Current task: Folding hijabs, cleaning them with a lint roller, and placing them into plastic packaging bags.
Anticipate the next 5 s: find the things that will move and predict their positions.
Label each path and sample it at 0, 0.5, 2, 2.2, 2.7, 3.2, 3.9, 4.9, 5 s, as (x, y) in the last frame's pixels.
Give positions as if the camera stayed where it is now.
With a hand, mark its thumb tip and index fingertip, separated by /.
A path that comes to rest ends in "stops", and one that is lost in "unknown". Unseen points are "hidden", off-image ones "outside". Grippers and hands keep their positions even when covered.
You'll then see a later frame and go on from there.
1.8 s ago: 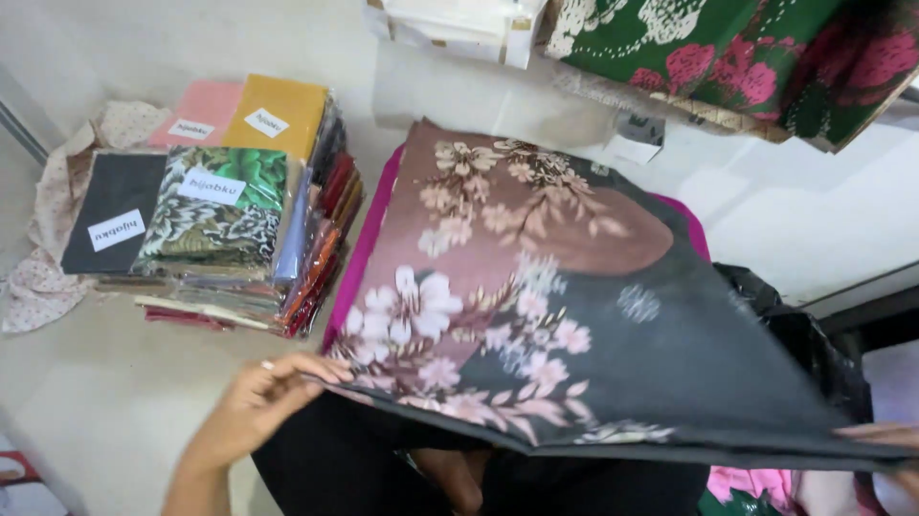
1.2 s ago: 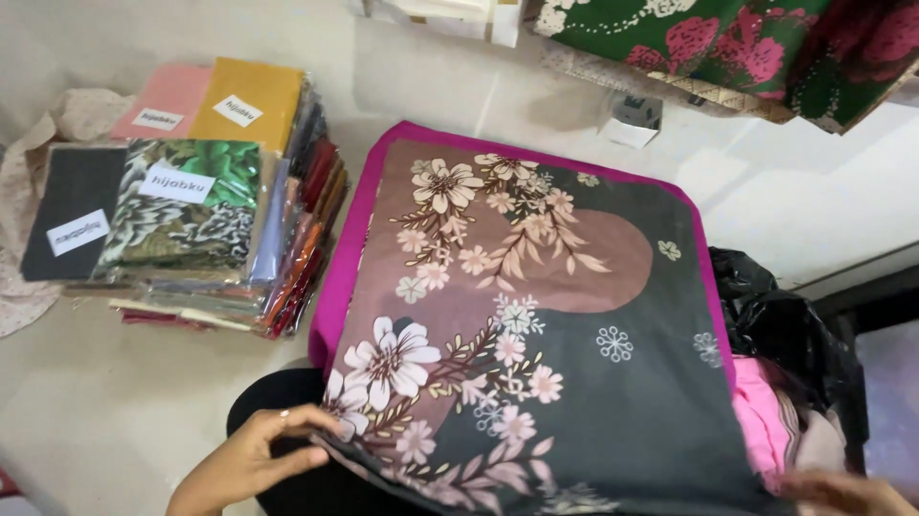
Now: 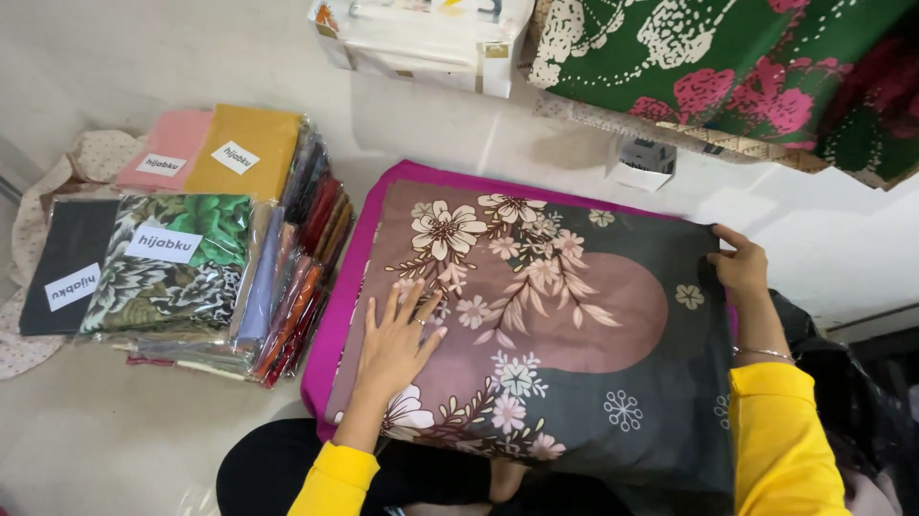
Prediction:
white lint roller with grey handle: hidden hidden hidden (566, 310) (418, 217) (475, 326) (496, 222) (627, 275) (636, 320)
left hand: (441, 334)/(435, 294) (441, 332)/(436, 292) (441, 330)/(434, 293) (420, 319)/(412, 283) (407, 311)/(389, 278) (407, 317)/(391, 285) (423, 322)/(413, 291) stops
right hand: (714, 260)/(717, 228) (699, 248)/(698, 239) (850, 362)/(857, 329) (649, 389)/(646, 343) (448, 252)/(445, 223) (520, 386)/(513, 334) (515, 257)/(523, 232) (641, 326)/(658, 295) (662, 386)/(676, 345)

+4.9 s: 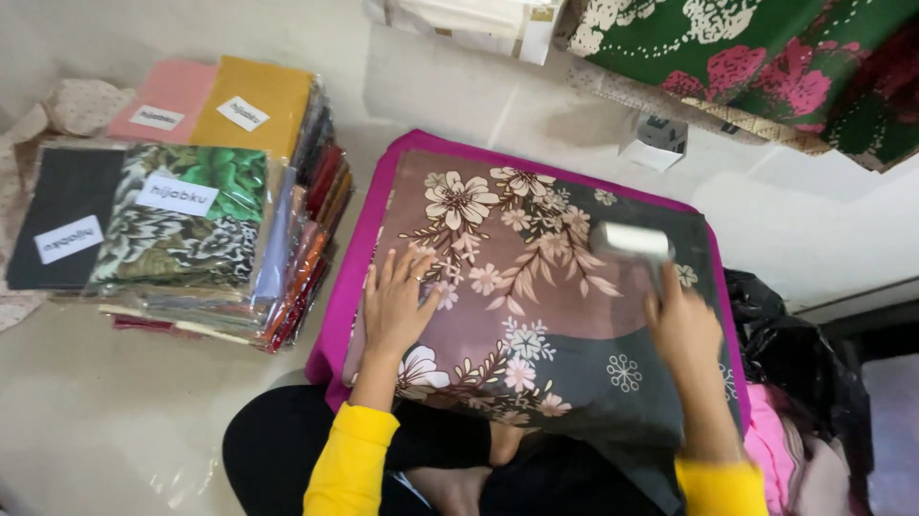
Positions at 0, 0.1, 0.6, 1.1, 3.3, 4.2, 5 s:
dark grey and mauve floral hijab: (543, 301) (543, 301) (543, 301) (543, 301) (547, 315) (547, 313) (556, 359)
white lint roller with grey handle: (638, 248) (648, 289) (692, 228) (711, 351) hidden hidden hidden
left hand: (440, 291)/(432, 260) (441, 289)/(429, 255) (439, 289)/(428, 256) (438, 289)/(425, 252) (419, 261)/(385, 237) (428, 209)/(402, 186) (364, 350)/(374, 332)
right hand: (649, 297)/(665, 269) (670, 351)/(686, 313) (702, 265)/(723, 242) (747, 425)/(765, 384) (882, 272)/(889, 262) (698, 243)/(699, 239) (778, 396)/(751, 381)

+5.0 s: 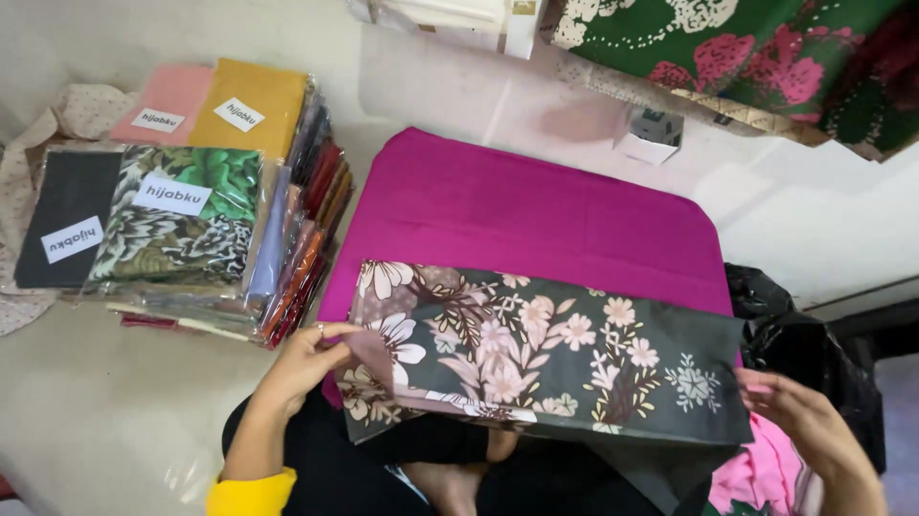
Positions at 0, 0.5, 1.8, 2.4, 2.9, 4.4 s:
dark grey and mauve floral hijab: (546, 358) (547, 354) (544, 351) (582, 389) (583, 318) (537, 312)
left hand: (350, 350)/(361, 333) (368, 344)/(332, 317) (382, 266)/(385, 267) (308, 385)/(318, 360) (325, 143)/(326, 135) (386, 389)/(389, 323)
right hand: (770, 393)/(744, 378) (725, 357)/(723, 359) (728, 317)/(721, 324) (884, 414)/(867, 399) (901, 249)/(893, 246) (719, 403)/(729, 379)

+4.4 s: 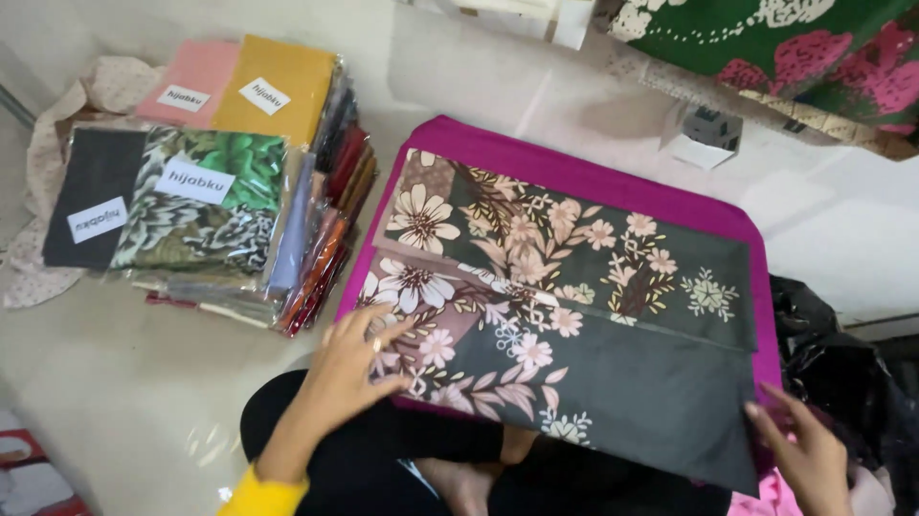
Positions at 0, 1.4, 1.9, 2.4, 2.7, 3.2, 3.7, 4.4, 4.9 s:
dark grey and mauve floral hijab: (560, 308) (551, 288) stops
white lint roller with grey handle: hidden hidden (466, 325) (475, 341) (633, 410) (525, 346) (729, 407) outside hidden
left hand: (407, 385)/(412, 318) (346, 360)/(335, 342) (346, 368)/(335, 371) (324, 374)/(326, 371) (322, 376)/(311, 365) (493, 312)/(491, 285) (537, 349)/(520, 295) (531, 416)/(554, 368) (471, 402)/(494, 378)

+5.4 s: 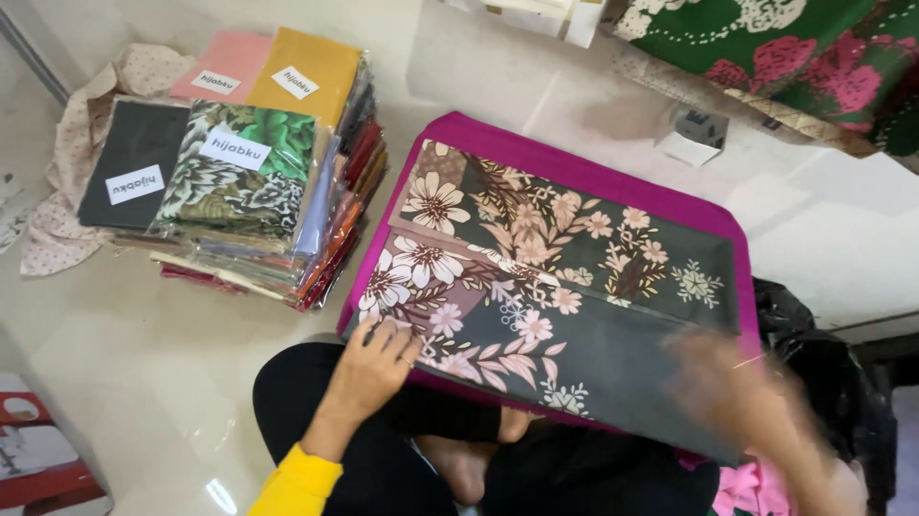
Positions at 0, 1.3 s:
dark grey and mauve floral hijab: (553, 287) (563, 250)
left hand: (411, 349)/(417, 334) (427, 147)/(427, 146)
right hand: (711, 373)/(714, 339) (732, 245)/(732, 243)

